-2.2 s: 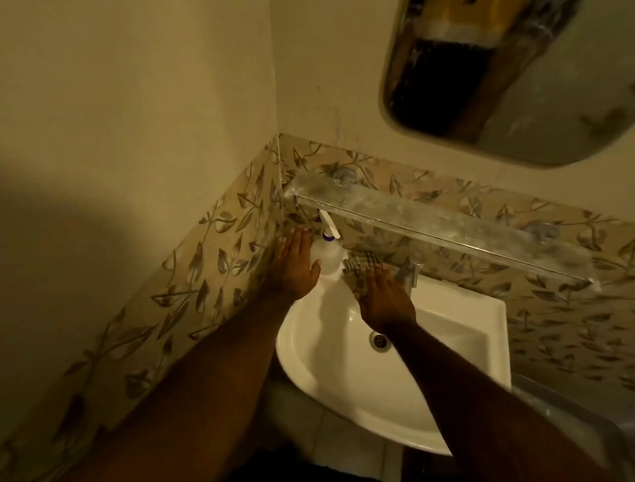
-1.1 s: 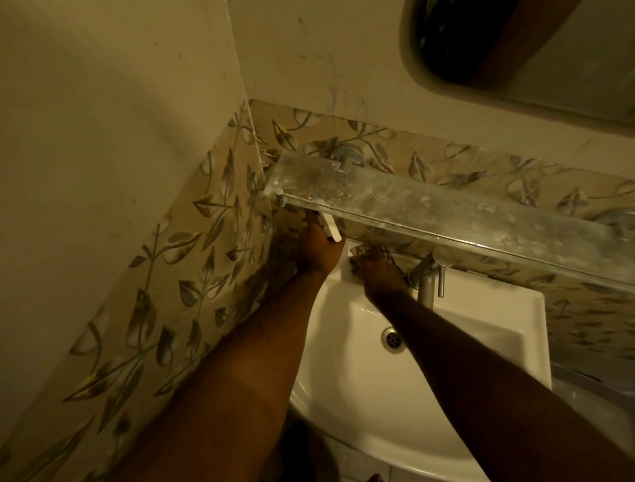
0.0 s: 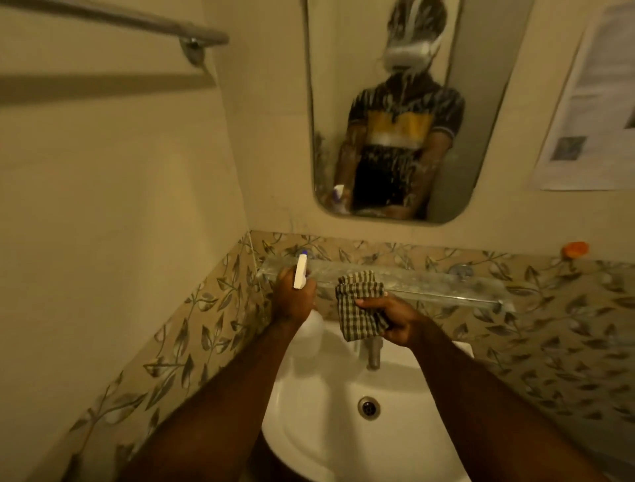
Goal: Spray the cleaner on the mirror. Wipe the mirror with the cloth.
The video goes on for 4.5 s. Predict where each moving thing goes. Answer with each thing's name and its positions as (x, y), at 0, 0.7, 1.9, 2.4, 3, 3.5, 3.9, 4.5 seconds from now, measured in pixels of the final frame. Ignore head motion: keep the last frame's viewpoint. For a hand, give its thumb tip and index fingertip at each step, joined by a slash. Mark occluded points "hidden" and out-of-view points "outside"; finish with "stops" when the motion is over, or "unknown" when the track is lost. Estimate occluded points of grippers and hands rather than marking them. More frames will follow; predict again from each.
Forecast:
white spray bottle: (303, 313) (328, 156) (412, 273) (396, 235) (265, 102) (269, 87) (318, 79) (292, 96)
checkered cloth: (360, 306) (454, 124) (508, 195) (463, 184) outside outside outside outside
left hand: (312, 281)/(309, 275) (334, 70)/(331, 78) (429, 200)/(423, 215) (398, 173)/(402, 175) (267, 13)/(276, 29) (265, 1)/(277, 20) outside (297, 5)/(306, 21)
right hand: (355, 307)/(349, 301) (447, 124)/(445, 111) (498, 195)/(498, 183) (461, 183)/(460, 171) outside outside outside outside

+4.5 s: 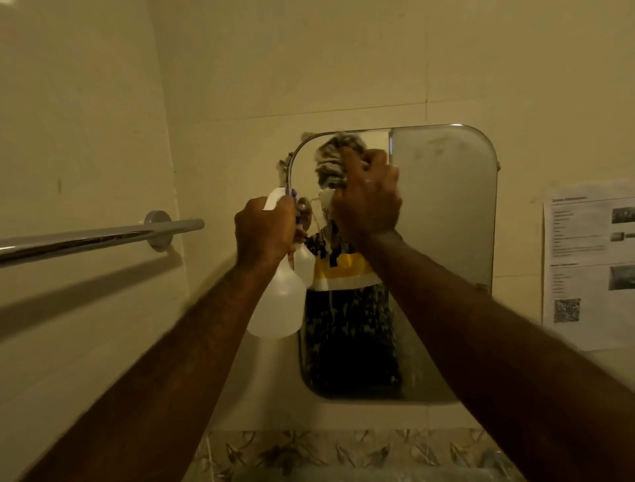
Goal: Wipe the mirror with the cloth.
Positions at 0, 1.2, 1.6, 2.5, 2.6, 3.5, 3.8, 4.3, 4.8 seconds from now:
white spray bottle: (279, 278) (293, 301) (309, 308) (287, 335) (275, 336) (330, 354) (283, 357) (297, 378) (378, 382)
checkered cloth: (337, 162) (339, 191) (347, 234) (353, 214) (319, 222) (440, 250) (363, 254) (339, 287) (440, 287)
left hand: (283, 195)/(293, 209) (299, 216)/(305, 232) (315, 221)/(320, 234) (296, 247)/(299, 257) (284, 249)/(291, 263) (346, 273)/(349, 278) (300, 271)/(306, 283) (300, 295)/(307, 305) (384, 296)/(391, 312)
right hand: (339, 178)/(348, 152) (340, 207)/(347, 186) (343, 259)/(339, 237) (353, 230)/(362, 212) (316, 236)/(323, 219) (451, 265)/(455, 249) (366, 266)/(374, 254) (321, 315)/(324, 293) (440, 301)/(443, 290)

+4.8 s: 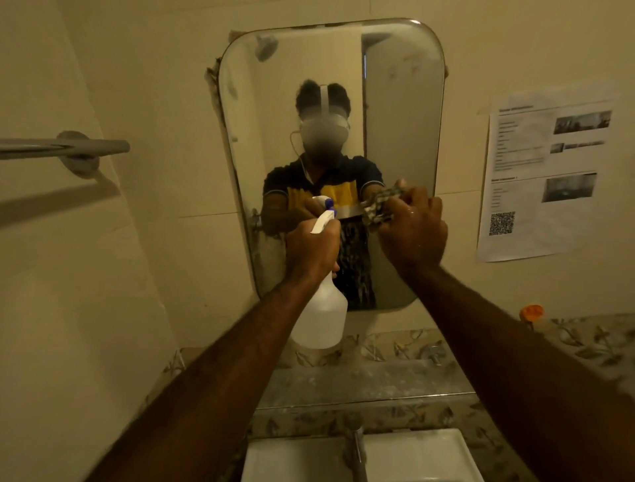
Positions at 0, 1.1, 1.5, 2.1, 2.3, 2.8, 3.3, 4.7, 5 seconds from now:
white spray bottle: (320, 293) (256, 347) (307, 351) (231, 374) (221, 385) (292, 387) (264, 391) (194, 273) (226, 261)
checkered cloth: (385, 206) (302, 256) (385, 258) (296, 272) (269, 293) (358, 298) (343, 294) outside (254, 43)
left hand: (328, 216)/(333, 230) (256, 272)/(265, 283) (315, 272)/(319, 283) (235, 296)/(240, 311) (225, 304)/(228, 317) (297, 308)/(299, 322) (269, 307)/(272, 324) (195, 179)/(200, 188) (227, 166)/(229, 176)
right hand: (383, 219)/(389, 209) (286, 284)/(293, 269) (378, 273)/(386, 261) (289, 301)/(303, 274) (272, 322)/(274, 299) (353, 325)/(358, 310) (341, 314)/(337, 307) (208, 35)/outside (253, 85)/(253, 56)

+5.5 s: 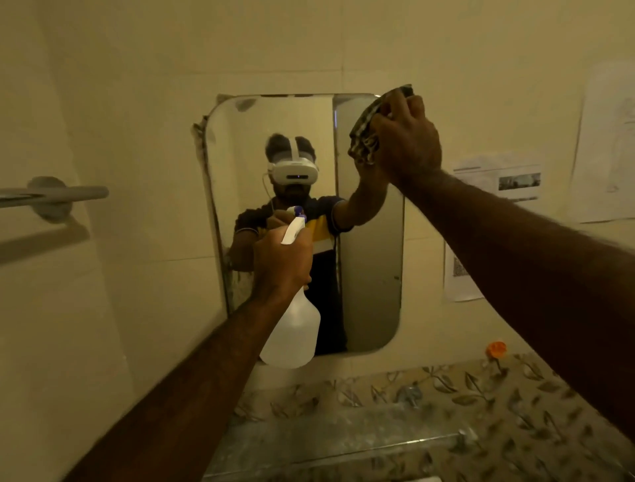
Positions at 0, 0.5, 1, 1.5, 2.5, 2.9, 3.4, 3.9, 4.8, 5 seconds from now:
white spray bottle: (293, 308) (300, 370) (272, 403) (207, 417) (175, 458) outside outside (246, 417) (223, 348) (225, 329)
checkered cloth: (375, 125) (376, 246) (369, 315) (302, 323) (211, 361) (257, 400) (363, 314) (285, 250) (294, 139) (268, 138)
left hand: (301, 225)/(298, 229) (314, 283)/(315, 297) (285, 317)/(287, 332) (218, 330)/(221, 342) (180, 362)/(186, 373) (190, 407)/(200, 416) (246, 389)/(256, 403) (242, 322)/(251, 333) (218, 262)/(225, 268) (220, 243)/(221, 249)
right hand: (372, 145)/(382, 124) (372, 264)/(380, 249) (365, 337)/(370, 322) (286, 352)/(309, 339) (209, 384)/(211, 359) (253, 408)/(260, 380) (366, 341)/(379, 311) (281, 272)/(293, 242) (304, 153)/(296, 128) (273, 144)/(270, 121)

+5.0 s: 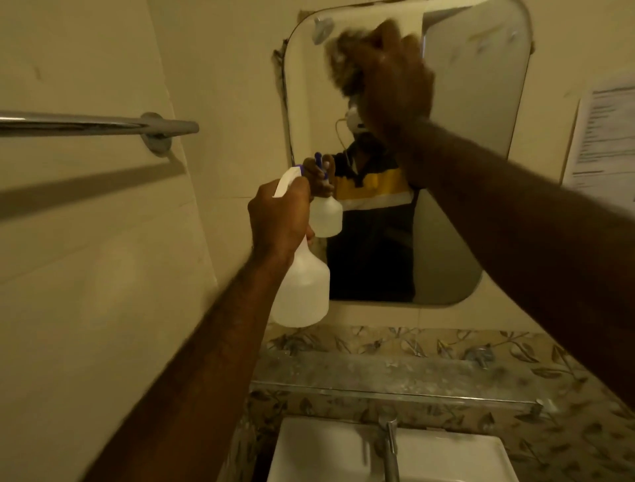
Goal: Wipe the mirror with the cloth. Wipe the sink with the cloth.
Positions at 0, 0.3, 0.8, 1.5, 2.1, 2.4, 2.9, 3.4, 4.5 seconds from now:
white spray bottle: (300, 263) (301, 297) (316, 343) outside outside outside outside outside outside
checkered cloth: (352, 62) (350, 260) (412, 248) (369, 454) (343, 435) (338, 435) (290, 430) (346, 431) (272, 456)
left hand: (298, 180)/(299, 186) (299, 213)/(302, 223) (319, 262)/(324, 272) (305, 430)/(313, 435) (296, 436)/(298, 448) (290, 429)/(291, 438) (268, 422)/(274, 429) (269, 429)/(273, 428) (239, 481)/outside
right hand: (357, 69)/(355, 40) (349, 276)/(334, 260) (412, 265)/(423, 235) (370, 450)/(362, 428) (348, 444)/(343, 421) (339, 456)/(344, 436) (288, 442)/(294, 433) (350, 448)/(353, 432) outside/(280, 461)

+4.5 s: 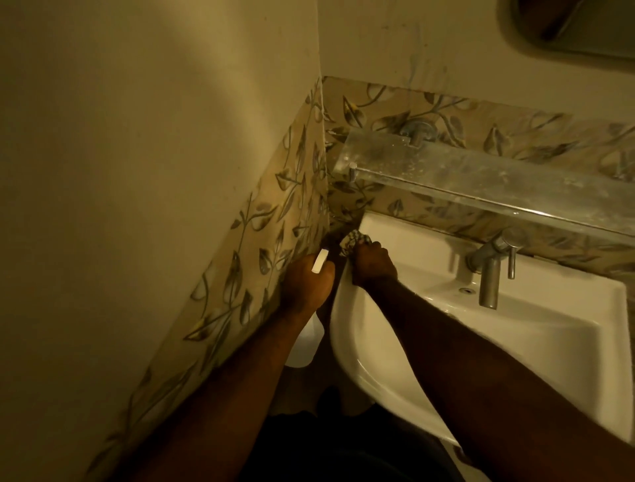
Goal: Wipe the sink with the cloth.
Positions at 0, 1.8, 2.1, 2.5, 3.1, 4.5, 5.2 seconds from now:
white spray bottle: (307, 323) outside outside outside (532, 451) (465, 330) (437, 352)
checkered cloth: (354, 244) (444, 423) (494, 441) (557, 459) (597, 410) (507, 262) (523, 311)
left hand: (328, 262)/(324, 274) (432, 441)/(424, 448) (488, 448)/(477, 459) (542, 449)/(532, 462) (598, 408)/(585, 421) (507, 300)/(498, 309) (491, 303)/(482, 309)
right hand: (356, 268)/(360, 250) (436, 437)/(439, 413) (478, 456)/(480, 427) outside/(553, 446) (591, 433)/(604, 413) (490, 282)/(502, 263) (533, 296)/(508, 297)

